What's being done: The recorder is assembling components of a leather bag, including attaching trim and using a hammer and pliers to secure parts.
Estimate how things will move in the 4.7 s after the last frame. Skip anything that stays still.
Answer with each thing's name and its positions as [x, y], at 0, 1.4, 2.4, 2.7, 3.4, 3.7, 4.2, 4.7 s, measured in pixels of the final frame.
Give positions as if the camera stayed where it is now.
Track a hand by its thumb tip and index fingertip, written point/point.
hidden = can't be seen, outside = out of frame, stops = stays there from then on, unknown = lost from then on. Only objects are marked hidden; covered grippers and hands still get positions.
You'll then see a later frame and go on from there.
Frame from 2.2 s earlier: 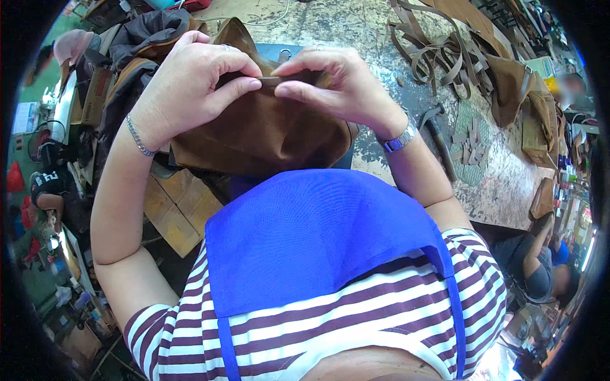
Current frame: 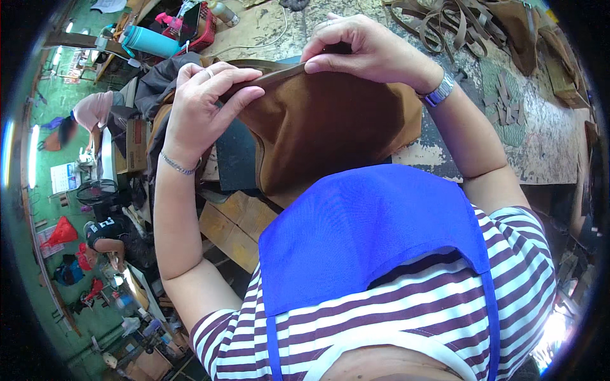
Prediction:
brown suede leather bag: [319, 124] [295, 126] [275, 110] [300, 117] [326, 107] [329, 97] stops
left hand: [254, 91]/[252, 76] [223, 108]/[216, 97] [189, 99]/[175, 87] [245, 98]/[239, 88] [291, 78]/[283, 75] [284, 60]/[282, 50] [291, 69]/[296, 62] [307, 73]/[305, 63]
right hand: [310, 71]/[307, 60] [273, 72]/[270, 65] [228, 53]/[220, 47] [290, 69]/[284, 61] [317, 80]/[313, 73] [335, 70]/[327, 67] [336, 77]/[332, 71] [327, 75]/[324, 69]

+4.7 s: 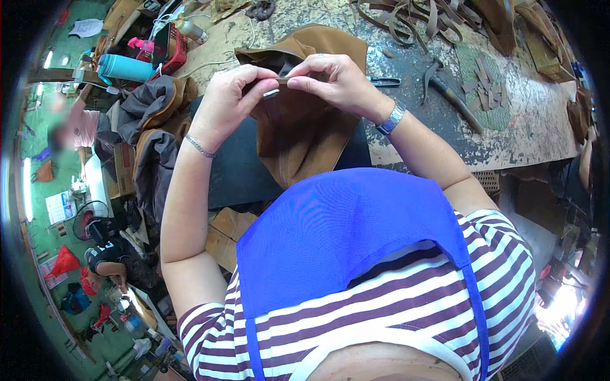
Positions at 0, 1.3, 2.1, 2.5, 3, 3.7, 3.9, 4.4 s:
brown suede leather bag: [300, 107] [311, 110] [310, 108] [307, 108] [231, 142] [233, 151] stops
left hand: [272, 86]/[270, 75] [301, 106]/[301, 99] [301, 111]/[303, 98] [284, 111]/[281, 87] [229, 124]/[217, 113] [247, 129]/[232, 94] [243, 125]/[229, 89] [235, 118]/[227, 95]
right hand: [292, 86]/[290, 79] [323, 112]/[321, 105] [323, 113]/[322, 101] [320, 106]/[319, 99] [273, 92]/[272, 87] [259, 107]/[249, 102] [244, 101]/[239, 94] [256, 96]/[244, 88]

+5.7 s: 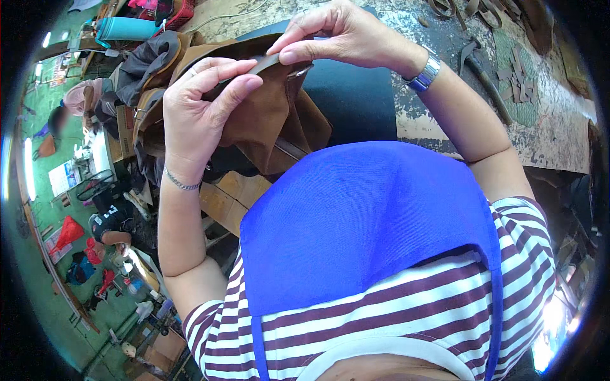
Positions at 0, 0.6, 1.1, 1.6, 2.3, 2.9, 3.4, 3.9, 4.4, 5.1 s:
brown suede leather bag: [250, 107] [255, 111] [254, 115] [254, 115] [255, 115] [258, 116] [258, 112] [258, 105] [266, 88] [269, 80]
left hand: [258, 82]/[252, 63] [264, 88]/[260, 70] [265, 93]/[258, 78] [269, 92]/[267, 80] [262, 94]/[258, 80] [270, 92]/[267, 83] [269, 88]/[262, 74] [279, 80]/[275, 73] [276, 69]/[270, 56] [292, 56]/[288, 47]
right hand: [284, 57]/[271, 57] [291, 68]/[285, 64] [296, 71]/[287, 67] [296, 76]/[288, 72] [302, 70]/[296, 70] [302, 79]/[297, 74] [309, 69]/[307, 68] [303, 76]/[302, 66] [325, 52]/[324, 55] [324, 56]/[318, 48]

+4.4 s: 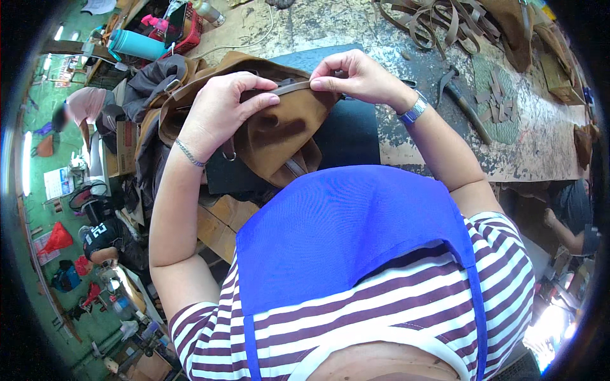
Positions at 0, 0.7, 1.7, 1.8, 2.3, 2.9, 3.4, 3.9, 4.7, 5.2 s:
brown suede leather bag: [262, 116] [265, 108] [290, 88] [286, 86] [290, 124] [298, 120] [298, 119] [299, 128] [300, 124] [301, 120]
left hand: [272, 99]/[267, 87] [286, 87]/[283, 80] [272, 47]/[267, 25] [256, 45]/[247, 22] [229, 89]/[222, 92] [244, 54]/[246, 45] [270, 69]/[270, 47] [275, 76]/[269, 52] [273, 74]/[265, 67] [271, 70]/[265, 69]
right hand: [314, 85]/[314, 87] [313, 88]/[309, 81] [347, 58]/[343, 56] [337, 37]/[333, 35] [270, 43]/[269, 39] [288, 45]/[284, 41] [280, 56]/[268, 54] [273, 61]/[272, 52] [285, 59]/[282, 53] [293, 47]/[288, 42]

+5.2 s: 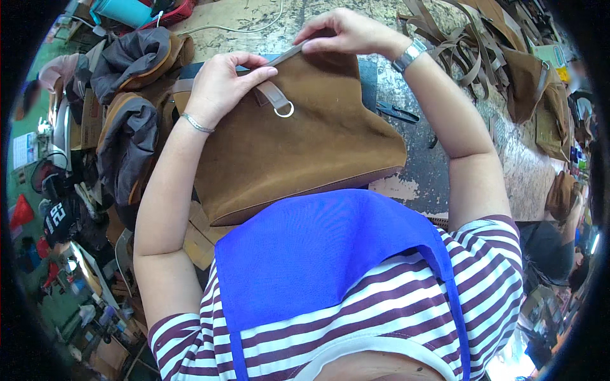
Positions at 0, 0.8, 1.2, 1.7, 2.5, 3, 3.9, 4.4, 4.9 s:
brown suede leather bag: [294, 135] [296, 135] [295, 138] [295, 141] [297, 135] [291, 138] [285, 140] stops
left hand: [272, 72]/[263, 66] [262, 74]/[254, 66] [264, 76]/[256, 71] [263, 76]/[257, 72] [250, 74]/[248, 67] [243, 80]/[239, 75] [232, 80]/[229, 79] [215, 81]/[219, 71] [215, 89]/[214, 85]
right hand: [305, 50]/[298, 41] [289, 59]/[284, 52] [288, 61]/[285, 56] [276, 71]/[280, 65] [276, 60]/[277, 56] [267, 74]/[268, 66] [248, 84]/[249, 76] [261, 88]/[262, 80] [251, 91]/[253, 83]

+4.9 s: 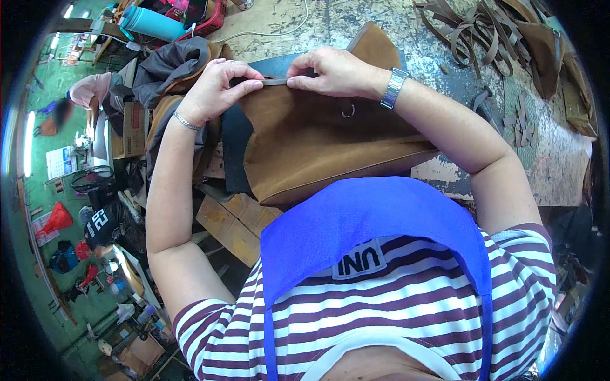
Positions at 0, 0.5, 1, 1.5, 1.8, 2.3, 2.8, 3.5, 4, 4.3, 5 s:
brown suede leather bag: [326, 131] [326, 130] [332, 128] [332, 128] [338, 131] [357, 135] [358, 146] [364, 134] [340, 132] [326, 121] [337, 121]
left hand: [258, 85]/[257, 82] [266, 82]/[264, 78] [276, 77]/[275, 70] [280, 83]/[284, 75] [279, 66]/[310, 47] [280, 96]/[285, 85] [288, 122]/[284, 114] [308, 136]/[304, 127] [203, 96]/[207, 94] [271, 57]/[268, 43] [321, 92]/[313, 60]
right hand: [292, 85]/[293, 79] [283, 84]/[283, 76] [314, 88]/[313, 83] [312, 85]/[310, 84] [346, 99]/[344, 97] [359, 113]/[361, 107] [338, 132]/[339, 122] [323, 142]/[327, 131] [377, 49]/[379, 43] [351, 41]/[356, 42] [371, 41]/[372, 25]

